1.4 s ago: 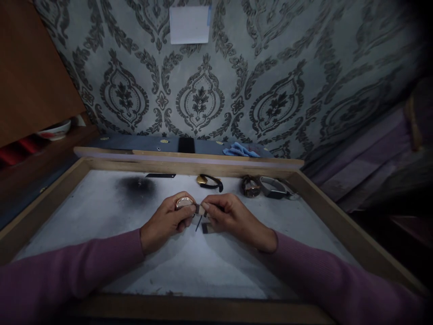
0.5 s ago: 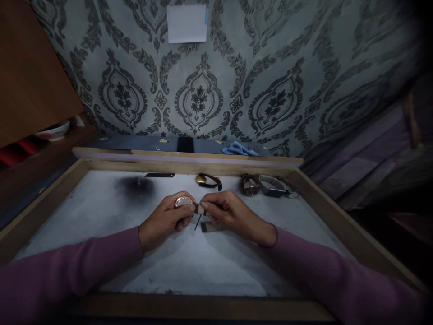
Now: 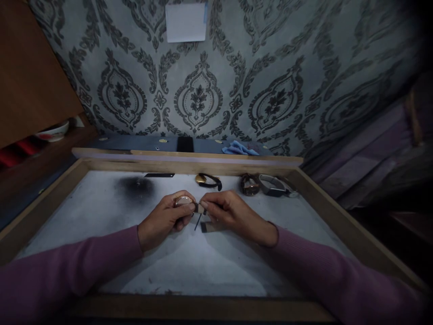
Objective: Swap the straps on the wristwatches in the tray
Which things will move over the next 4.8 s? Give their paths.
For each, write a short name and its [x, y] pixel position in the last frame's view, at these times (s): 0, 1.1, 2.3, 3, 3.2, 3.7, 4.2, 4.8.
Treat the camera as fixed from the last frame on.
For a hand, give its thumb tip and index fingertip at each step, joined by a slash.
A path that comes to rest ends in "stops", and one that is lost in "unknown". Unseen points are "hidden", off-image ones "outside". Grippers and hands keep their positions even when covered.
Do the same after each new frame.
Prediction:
right hand: [201, 204]/[211, 219] [202, 203]/[208, 219] [201, 203]/[207, 219] [201, 203]/[203, 218] [200, 203]/[203, 217] [200, 202]/[203, 217] [200, 203]/[201, 217] [202, 205]/[209, 220]

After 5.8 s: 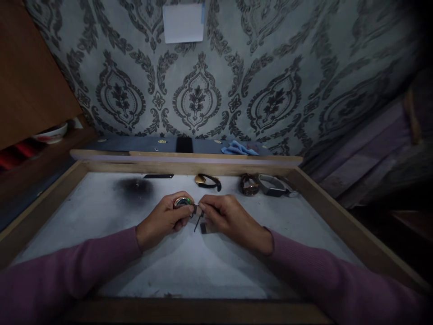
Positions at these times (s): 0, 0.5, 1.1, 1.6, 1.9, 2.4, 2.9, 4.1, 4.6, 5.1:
brown strap with beige lining: [199, 210] [199, 209] [199, 210] [199, 210] [198, 209] [199, 209] [200, 210] [200, 206] [199, 207] [203, 202]
left hand: [199, 206]/[192, 211] [199, 205]/[192, 210] [198, 207]/[192, 210] [197, 206]/[191, 210] [198, 206]/[191, 209] [199, 208]/[192, 208] [198, 208]/[192, 209] [195, 204]/[189, 210] [199, 208]/[189, 215] [195, 196]/[188, 202]
right hand: [201, 206]/[206, 221] [200, 205]/[203, 220] [199, 205]/[203, 220] [200, 205]/[200, 216] [200, 201]/[202, 211] [201, 204]/[203, 208] [201, 204]/[203, 209] [199, 199]/[204, 202] [194, 204]/[198, 209] [197, 198]/[203, 201]

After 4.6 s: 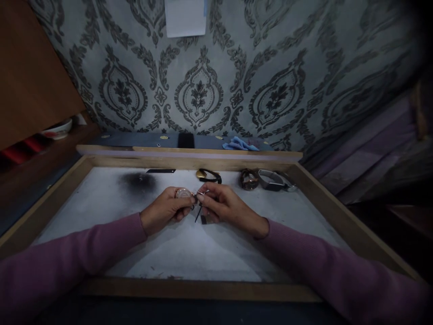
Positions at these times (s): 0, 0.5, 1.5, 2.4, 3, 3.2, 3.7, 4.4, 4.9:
brown strap with beige lining: [200, 199] [204, 194] [210, 191] [209, 194] stops
thin metal pin tool: [204, 192] [210, 188] [214, 184] [215, 186] hidden hidden hidden hidden hidden
left hand: [200, 199]/[190, 206] [196, 188]/[190, 194] [198, 188]/[191, 193] [198, 194]/[196, 200] stops
right hand: [195, 196]/[199, 201] [198, 190]/[204, 193] [207, 185]/[205, 189] [208, 189]/[203, 191] stops

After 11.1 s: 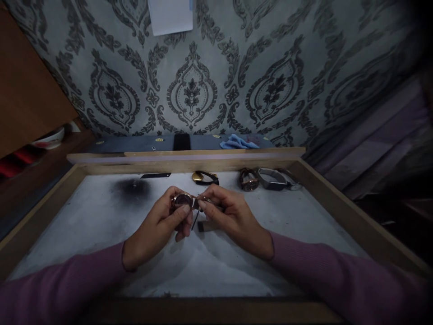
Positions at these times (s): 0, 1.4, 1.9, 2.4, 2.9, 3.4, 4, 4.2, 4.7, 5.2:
round rose-gold watch case: [183, 200] [179, 206] [178, 208] [179, 210] [178, 210] [179, 207] stops
brown strap with beige lining: [198, 204] [196, 213] [195, 214] [196, 215] [197, 217] [197, 216] [200, 216] [201, 216] [202, 216] [202, 219]
thin metal pin tool: hidden hidden hidden [198, 209] [197, 205] [195, 206] [193, 204] [197, 200] [201, 198] [197, 207]
left hand: [196, 203]/[189, 207] [190, 205]/[189, 210] [193, 204]/[186, 210] [193, 201]/[184, 209] [197, 213]/[187, 216] [193, 214]/[184, 215] [189, 213]/[180, 211] stops
right hand: [199, 201]/[201, 209] [195, 213]/[199, 219] [193, 213]/[198, 220] [193, 213]/[197, 214] [193, 212]/[202, 211] [191, 213]/[201, 213] [194, 202]/[192, 204] [194, 204]/[194, 198] [202, 200]/[200, 202] [198, 207]/[194, 212]

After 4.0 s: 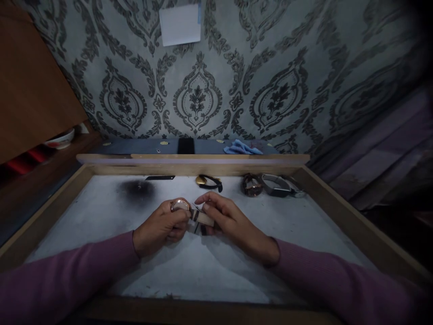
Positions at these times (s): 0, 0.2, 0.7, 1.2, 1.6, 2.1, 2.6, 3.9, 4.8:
thin metal pin tool: [198, 207] [202, 202] [206, 201] [201, 209] [201, 210] [204, 208] [202, 210] stops
right hand: [199, 205]/[197, 206] [199, 206]/[199, 200] [207, 203]/[204, 205] [203, 210]/[198, 214] [201, 211]/[198, 212] [204, 209]/[200, 212] [203, 210]/[196, 214] [201, 210]/[193, 214] [199, 213]/[194, 218]

